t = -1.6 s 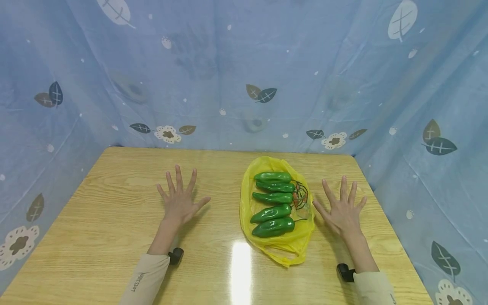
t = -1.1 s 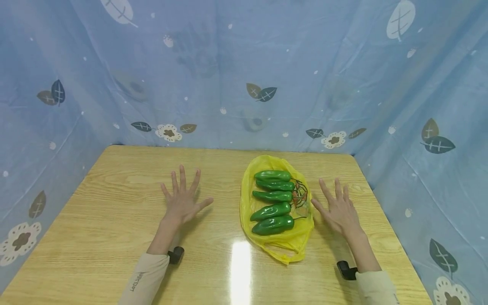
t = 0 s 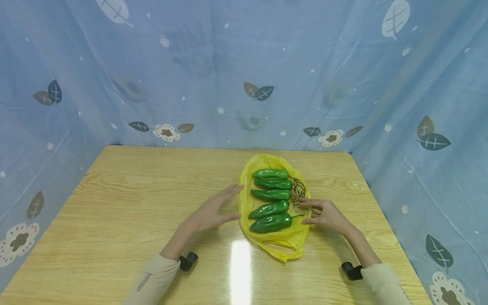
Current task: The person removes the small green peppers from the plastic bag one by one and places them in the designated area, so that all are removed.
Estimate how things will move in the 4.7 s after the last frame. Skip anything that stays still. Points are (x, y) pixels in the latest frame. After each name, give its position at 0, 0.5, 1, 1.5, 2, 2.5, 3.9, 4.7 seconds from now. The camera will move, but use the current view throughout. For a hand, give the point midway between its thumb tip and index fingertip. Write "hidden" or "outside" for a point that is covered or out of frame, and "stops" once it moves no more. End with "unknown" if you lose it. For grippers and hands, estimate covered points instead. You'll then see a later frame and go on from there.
green pepper: (272, 223) (272, 223) (274, 223) (276, 222) (279, 224) (280, 225) (239, 215) (220, 190)
left hand: (242, 201) (262, 225) (268, 230) (274, 227) (274, 227) (274, 227) (231, 214) (211, 191)

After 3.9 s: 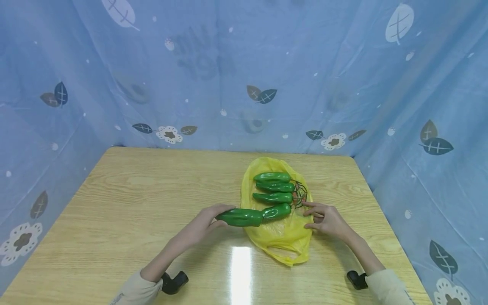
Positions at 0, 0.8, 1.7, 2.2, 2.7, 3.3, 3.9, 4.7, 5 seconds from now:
green pepper: (241, 218) (222, 192) (215, 162) (213, 160) (213, 167) stops
left hand: (234, 217) (213, 193) (208, 161) (206, 160) (206, 166) (206, 167) (199, 157) (225, 172) (245, 192)

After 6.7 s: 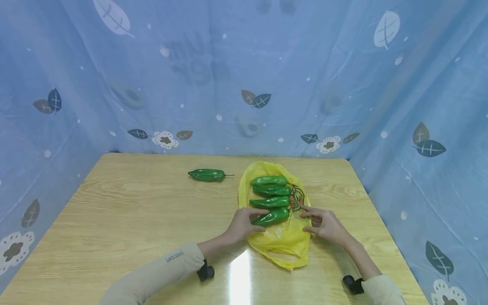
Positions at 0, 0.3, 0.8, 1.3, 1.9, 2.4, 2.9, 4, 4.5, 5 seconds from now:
green pepper: (271, 217) (271, 217) (273, 216) (274, 216) (273, 216) (267, 214) (256, 210) (226, 222) (214, 214) (210, 201)
left hand: (269, 222) (267, 223) (271, 219) (271, 219) (270, 218) (263, 215) (252, 213) (220, 222) (209, 215) (204, 201)

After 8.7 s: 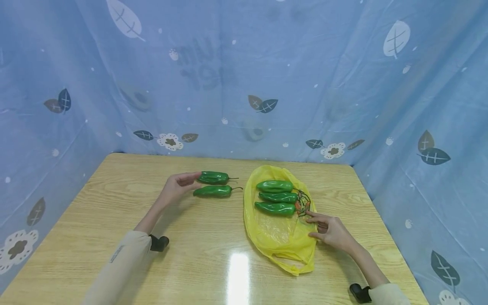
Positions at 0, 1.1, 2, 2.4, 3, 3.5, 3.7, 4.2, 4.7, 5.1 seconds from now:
left hand: (201, 181) (225, 205) (263, 231) (271, 229) (276, 212) (274, 205) (273, 208) (277, 209) (278, 212) (276, 205)

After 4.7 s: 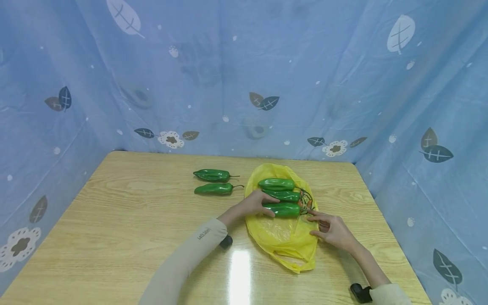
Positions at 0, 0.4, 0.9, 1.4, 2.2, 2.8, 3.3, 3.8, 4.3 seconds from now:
green pepper: (281, 209) (280, 200) (272, 198) (255, 194) (233, 190) (227, 202) (223, 217) (219, 219) (217, 212)
left hand: (280, 210) (277, 203) (267, 198) (253, 194) (229, 191) (222, 202) (219, 218) (216, 218) (213, 212)

